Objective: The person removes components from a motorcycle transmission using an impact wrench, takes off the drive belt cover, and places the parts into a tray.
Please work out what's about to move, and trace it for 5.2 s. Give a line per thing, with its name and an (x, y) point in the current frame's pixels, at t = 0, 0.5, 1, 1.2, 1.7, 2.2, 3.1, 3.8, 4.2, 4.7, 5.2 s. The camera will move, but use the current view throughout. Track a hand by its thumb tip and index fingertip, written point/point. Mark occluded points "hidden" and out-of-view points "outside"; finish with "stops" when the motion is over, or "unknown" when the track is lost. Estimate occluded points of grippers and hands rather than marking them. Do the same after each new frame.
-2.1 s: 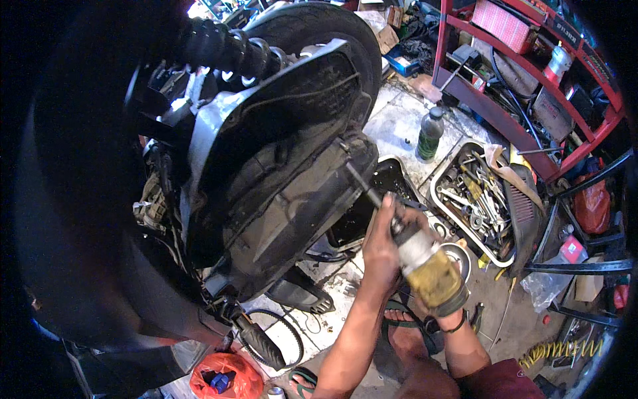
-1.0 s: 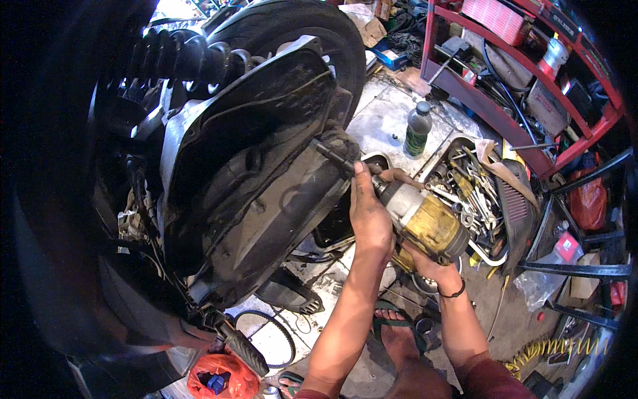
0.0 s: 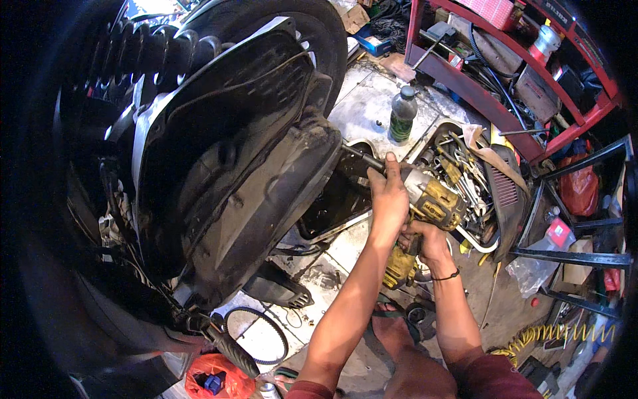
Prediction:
yellow cordless impact wrench: (433, 201) (429, 199) (415, 231) (388, 236) (383, 230) (378, 226) (333, 299) (320, 301) (314, 294) (314, 294) (310, 312)
long black socket: (363, 158) (364, 155) (358, 174) (338, 193) (339, 193) (332, 190) (285, 248) (278, 253) (273, 251) (276, 250) (275, 258)
left hand: (389, 155)/(394, 169) (386, 151)/(389, 161) (371, 179)/(375, 170) (334, 188)/(331, 176) (324, 187)/(325, 177) (315, 185)/(318, 177) (279, 246)/(285, 239) (267, 251)/(275, 239) (261, 243)/(270, 239) (259, 246)/(266, 232) (262, 254)/(269, 247)
right hand: (407, 225)/(404, 229) (403, 221)/(398, 223) (392, 249)/(389, 243) (369, 257)/(365, 258) (363, 251)/(362, 255) (362, 247)/(359, 250) (319, 315)/(320, 300) (307, 318)/(306, 301) (299, 312)/(302, 293) (306, 312)/(305, 295) (306, 322)/(301, 305)

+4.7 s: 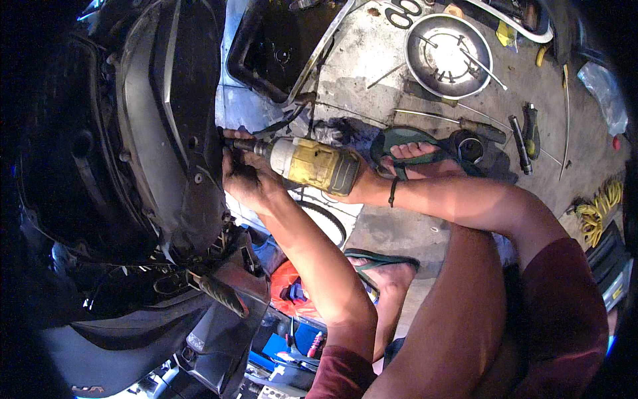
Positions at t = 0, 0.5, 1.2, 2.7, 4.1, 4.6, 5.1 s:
yellow cordless impact wrench: (315, 167) (320, 191) (308, 227) (319, 205) (329, 199) (408, 209) (408, 198)
long black socket: (239, 144) (243, 153) hidden hidden (251, 189) (306, 170) (329, 189)
left hand: (225, 151)/(223, 133) (231, 157)/(234, 145) (230, 198)/(234, 189) (232, 195)/(224, 181) (241, 216)/(235, 203) (346, 192)/(337, 192) (357, 211)/(345, 207)
right hand: (314, 194)/(304, 173) (319, 207)/(305, 187) (314, 235)/(311, 209) (319, 214)/(310, 191) (351, 189)/(339, 176) (386, 213)/(379, 202) (388, 210)/(378, 192)

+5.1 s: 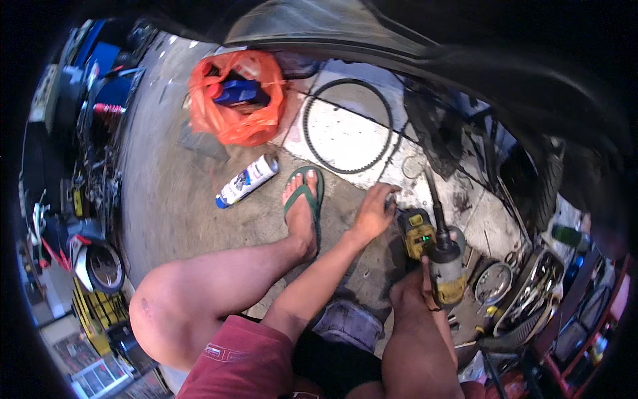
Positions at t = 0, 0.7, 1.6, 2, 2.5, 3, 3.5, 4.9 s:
yellow cordless impact wrench: (445, 271) (436, 245) (435, 205) (432, 191) (432, 192) (443, 205) (446, 199) (431, 282)
long black socket: (434, 192) (457, 155) hidden hidden hidden hidden hidden hidden
left hand: (389, 202)/(393, 190) (479, 154)/(481, 153) (501, 109)/(498, 85) (503, 113)/(502, 90) (489, 127)/(489, 101) (478, 137)/(480, 114) (481, 130)/(482, 111) (479, 225)/(480, 218)
right hand: (427, 253)/(431, 238) (412, 238)/(424, 220) (421, 205)/(459, 181) (413, 193)/(449, 181) (415, 201)/(463, 178) (447, 210)/(474, 194) (455, 213)/(480, 194) (430, 296)/(464, 273)

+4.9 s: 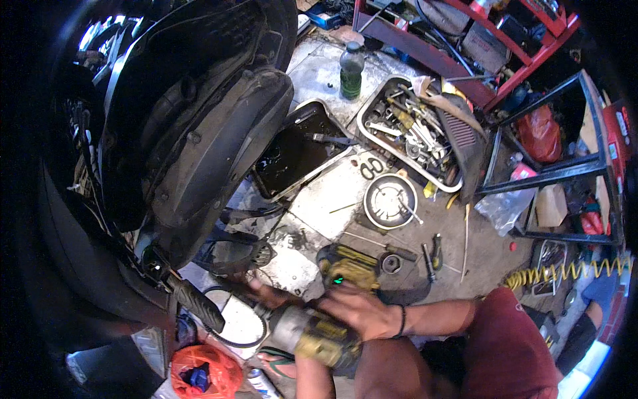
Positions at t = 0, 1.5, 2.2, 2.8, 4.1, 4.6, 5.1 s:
yellow cordless impact wrench: (319, 339) (413, 283) (264, 311) (271, 306) (259, 302) (262, 302) (261, 295)
long black socket: hidden (327, 248) (194, 260) (193, 261) (194, 257) (189, 259) (188, 256)
left hand: (287, 270)/(288, 258) (292, 252)/(307, 230) (209, 254)/(196, 242) (202, 258)/(201, 234) (205, 250)/(197, 233) (203, 253)/(195, 233) (199, 251)/(197, 229)
right hand: (338, 337)/(324, 303) (419, 265)/(403, 251) (293, 281)/(284, 267) (291, 280)/(283, 267) (277, 284)/(271, 259) (274, 281)/(271, 262) (273, 274)/(265, 259)

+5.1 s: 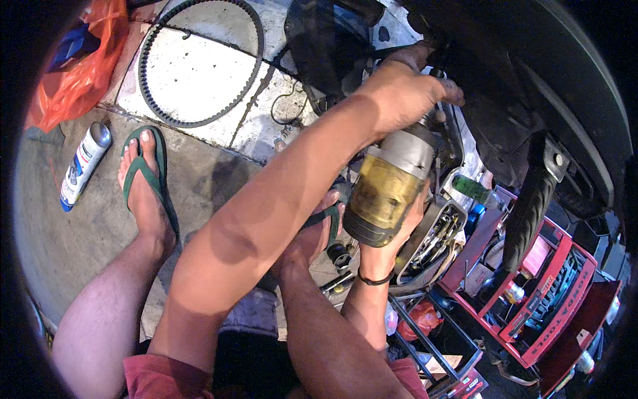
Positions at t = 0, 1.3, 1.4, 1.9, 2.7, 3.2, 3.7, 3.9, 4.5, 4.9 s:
yellow cordless impact wrench: (389, 190) (382, 284) (388, 298) (348, 322) (339, 306) (371, 313) stops
long black socket: (442, 58) hidden hidden (337, 277) (321, 267) (350, 281) (366, 289) (374, 292) (374, 292) (360, 295)
left hand: (458, 95)/(431, 57) (391, 23)/(393, 18) (395, 3)/(404, 6) outside (280, 139)/(280, 142) (310, 215)/(310, 188) (321, 249)/(342, 219) (322, 243)/(342, 214) (325, 243)/(342, 219) (335, 290)/(346, 275)
right hand: (383, 178)/(400, 164) (325, 281)/(354, 248) (342, 288)/(356, 266) (318, 322)/(322, 312) (309, 310)/(312, 302) (339, 291)/(340, 289) (361, 246)/(376, 242) (376, 254)/(387, 253) (385, 259)/(384, 260) (375, 271)/(365, 270)

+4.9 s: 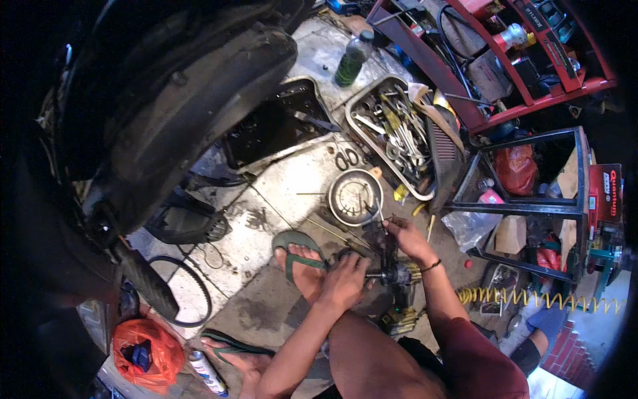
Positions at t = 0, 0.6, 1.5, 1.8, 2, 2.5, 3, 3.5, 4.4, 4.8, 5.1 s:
yellow cordless impact wrench: (403, 277) (411, 286) (396, 284) (395, 275) (396, 269) (395, 276) (406, 275) (399, 279) (434, 305) stops
long black socket: (373, 275) (348, 263) (392, 220) stops
long silver screwdriver bit: (381, 212) (408, 237) hidden hidden hidden hidden hidden hidden (427, 292) stops
air filter with black frame and pink pleats: (445, 148) (445, 148) (445, 148) (445, 148) (445, 148) (445, 148) (445, 148) (445, 148) (445, 148) (441, 142) (466, 133)
left hand: (370, 281)/(365, 262) (329, 270)/(330, 260) (282, 269)/(278, 263) (262, 284)/(264, 286) (254, 290)/(252, 285) (217, 264)/(210, 264) (199, 196)/(185, 237) (259, 302)/(246, 316) (225, 320)/(215, 321) (222, 310)/(214, 310) (243, 286)/(233, 283)
right hand: (389, 223)/(387, 228) (408, 249)/(410, 248) (394, 277)/(391, 267) (399, 266)/(397, 258) (401, 260)/(397, 251) (403, 267)/(400, 260) (404, 269)/(397, 259) (396, 269)/(395, 261) (409, 268)/(409, 265) (419, 168)/(435, 155) (473, 147)/(467, 147)

